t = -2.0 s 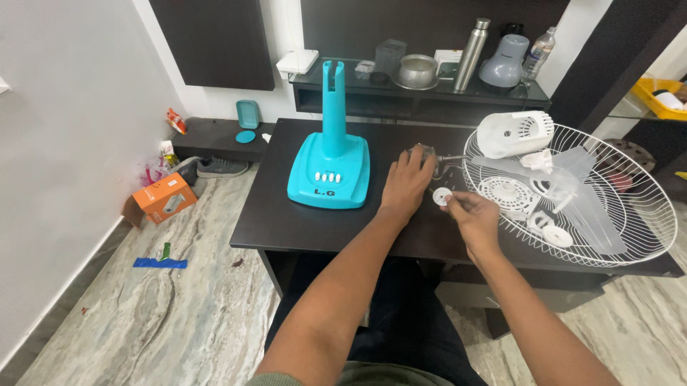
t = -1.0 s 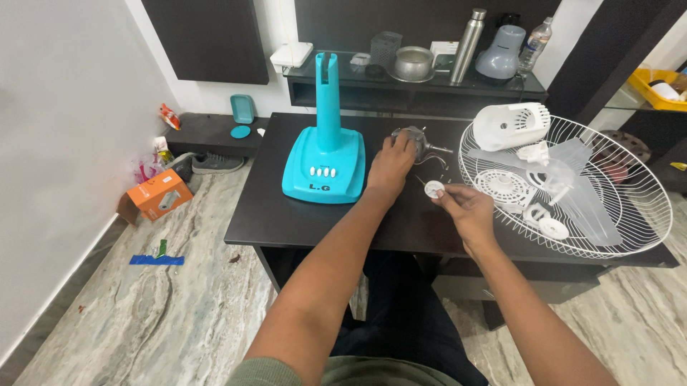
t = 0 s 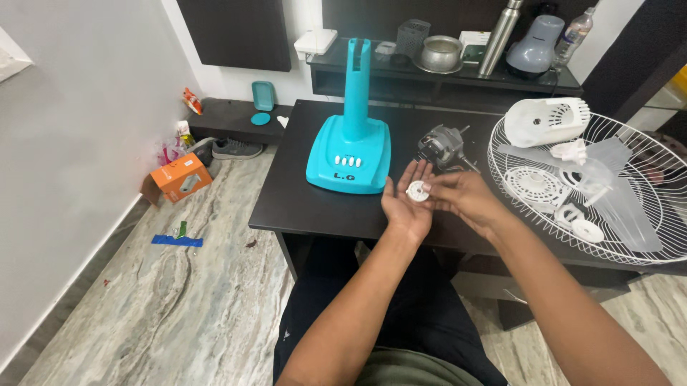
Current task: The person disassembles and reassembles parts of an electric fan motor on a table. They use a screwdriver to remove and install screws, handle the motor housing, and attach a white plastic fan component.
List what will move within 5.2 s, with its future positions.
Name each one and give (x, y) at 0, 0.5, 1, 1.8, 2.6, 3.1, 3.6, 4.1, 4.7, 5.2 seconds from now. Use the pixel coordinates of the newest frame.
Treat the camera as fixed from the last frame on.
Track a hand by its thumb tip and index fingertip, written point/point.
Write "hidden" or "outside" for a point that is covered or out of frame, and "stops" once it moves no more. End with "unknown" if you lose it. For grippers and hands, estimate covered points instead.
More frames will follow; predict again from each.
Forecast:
grey metal fan motor: (441, 147) (439, 148) (440, 144) (446, 144) (443, 144) (440, 141) (426, 144) (428, 158) stops
small white plastic gear: (418, 191) (442, 203) (439, 201) (433, 197) (433, 197) (434, 195) (444, 188) (451, 176) (441, 175) (431, 175)
left hand: (387, 179)/(416, 162) (418, 165)/(419, 133) (429, 167)/(439, 149) (442, 151)/(442, 128) (429, 172)/(457, 141) (433, 157)/(441, 124) (419, 149)/(411, 135) (430, 176)/(410, 155) (441, 193)/(413, 146) (440, 189)/(414, 146)
right hand: (428, 184)/(421, 185) (443, 212)/(443, 201) (442, 187)/(441, 170) (489, 193)/(489, 186) (465, 194)/(462, 185) (434, 207)/(438, 198) (441, 198)/(444, 168) (455, 181)/(450, 168) (443, 185)/(439, 169) (441, 188)/(429, 173)

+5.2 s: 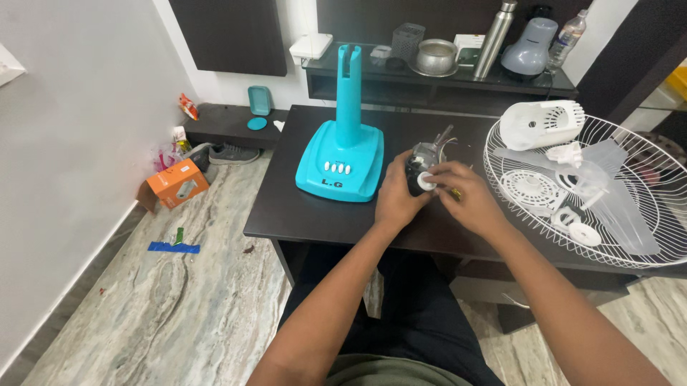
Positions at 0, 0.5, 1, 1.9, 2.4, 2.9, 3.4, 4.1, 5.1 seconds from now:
right hand: (437, 193)/(424, 178) (420, 193)/(427, 182) (426, 191)/(426, 170) (424, 191)/(424, 182) (424, 193)/(418, 181) (422, 195)/(420, 187) (427, 186)/(428, 165) (445, 179)/(436, 173) (440, 182)/(440, 175)

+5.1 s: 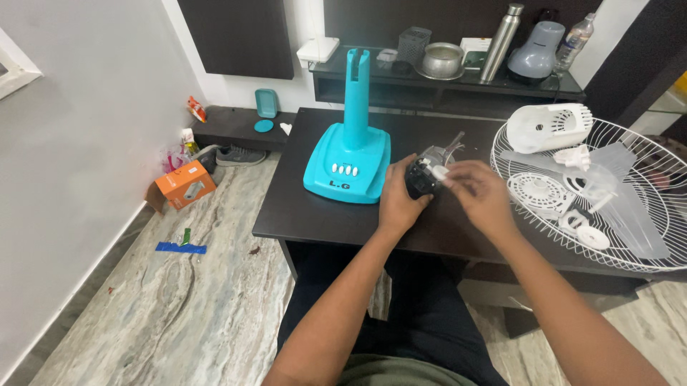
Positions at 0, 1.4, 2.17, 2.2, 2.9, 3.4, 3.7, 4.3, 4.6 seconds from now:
small white plastic gear: (439, 173) (425, 192) (424, 191) (424, 192) (434, 182) (442, 183) (437, 182) (434, 194) (434, 192)
left hand: (431, 199)/(413, 156) (418, 206)/(410, 152) (418, 202)/(409, 146) (418, 202)/(410, 145) (427, 199)/(410, 143) (429, 201)/(414, 148) (432, 205)/(418, 153) (430, 214)/(416, 162) (431, 214)/(416, 164)
right hand: (447, 186)/(446, 178) (427, 205)/(426, 182) (427, 204)/(424, 184) (426, 205)/(425, 184) (435, 187)/(438, 176) (444, 196)/(445, 182) (441, 194)/(438, 179) (432, 208)/(434, 193) (432, 204)/(433, 191)

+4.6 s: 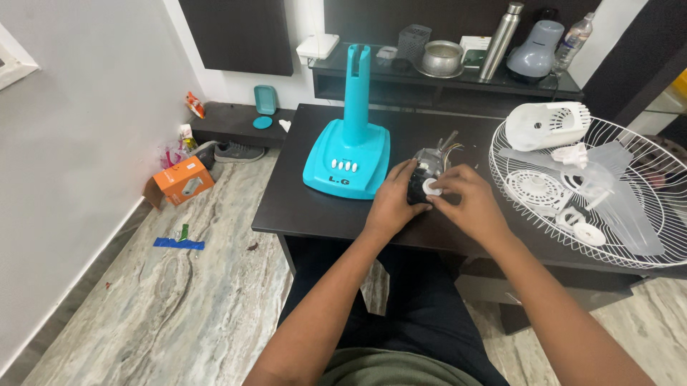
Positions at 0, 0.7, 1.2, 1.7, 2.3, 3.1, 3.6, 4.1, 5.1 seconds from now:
small white plastic gear: (432, 187) (448, 185) (483, 168) (453, 193) (459, 186) (454, 185) (443, 193) (441, 187) (438, 186)
left hand: (428, 209)/(414, 159) (433, 212)/(416, 152) (441, 196)/(416, 146) (415, 222)/(435, 142) (439, 194)/(429, 142) (426, 206)/(421, 133) (425, 207)/(436, 145) (423, 205)/(434, 147) (423, 202)/(431, 144)
right hand: (430, 198)/(430, 185) (460, 185)/(452, 184) (486, 178)/(485, 170) (462, 192)/(457, 187) (467, 189)/(462, 185) (460, 198)/(456, 187) (450, 198)/(444, 193) (442, 202)/(440, 181) (440, 194)/(436, 177)

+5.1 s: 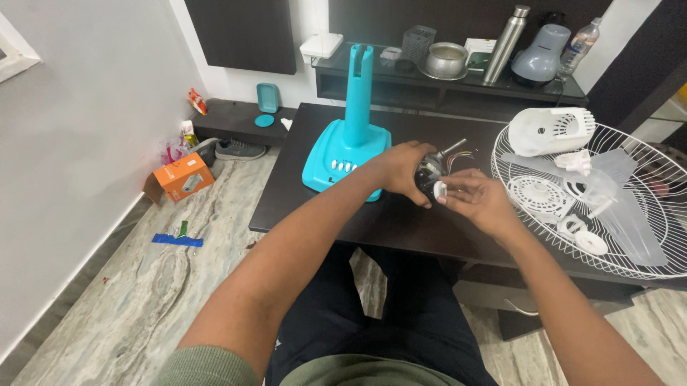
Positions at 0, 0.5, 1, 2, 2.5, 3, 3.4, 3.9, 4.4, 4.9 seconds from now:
small white plastic gear: (439, 191) (440, 192) (450, 189) (452, 188) (453, 191) (454, 183) (450, 183) (441, 183) (435, 194) (438, 194)
left hand: (424, 207)/(433, 149) (424, 209)/(435, 150) (426, 210)/(434, 150) (435, 207)/(437, 157) (436, 207)/(438, 157) (435, 209)/(438, 155) (434, 212)/(437, 157) (438, 211)/(430, 151) (451, 218)/(403, 152) (450, 219)/(410, 153)
right hand: (442, 199)/(438, 182) (449, 204)/(440, 184) (460, 191)/(453, 183) (454, 199)/(461, 189) (455, 203)/(459, 194) (460, 192)/(465, 183) (449, 196)/(454, 177) (446, 193)/(445, 183) (500, 187)/(491, 176) (490, 206)/(488, 198)

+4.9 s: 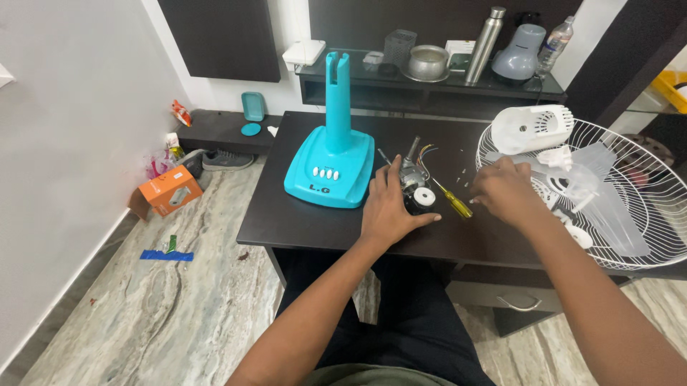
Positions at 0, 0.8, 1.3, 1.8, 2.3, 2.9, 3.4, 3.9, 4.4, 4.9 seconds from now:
grey metal fan motor: (413, 184) (414, 186) (422, 185) (421, 184) (426, 183) stops
small white plastic gear: (424, 196) (428, 197) (431, 196) (432, 194) (449, 185) (451, 184) (452, 183) (448, 185) stops
small metal screw: hidden hidden (453, 186) (467, 170) (463, 176) (458, 180) (457, 179) hidden hidden hidden
left hand: (438, 221)/(394, 156) (435, 219)/(393, 159) (433, 220)/(407, 155) (433, 217)/(406, 155) (432, 210)/(412, 161) (439, 196)/(444, 172) (462, 193)/(463, 161) (453, 194)/(460, 152) (452, 195)/(458, 148) (452, 195)/(458, 147)
right hand: (477, 204)/(475, 196) (469, 194)/(471, 187) (456, 187)/(461, 181) (475, 169)/(472, 160) (468, 177)/(464, 168) (464, 185)/(460, 177) (465, 182)/(462, 174) (460, 185)/(457, 177) (456, 186)/(455, 177) (456, 189)/(454, 181)

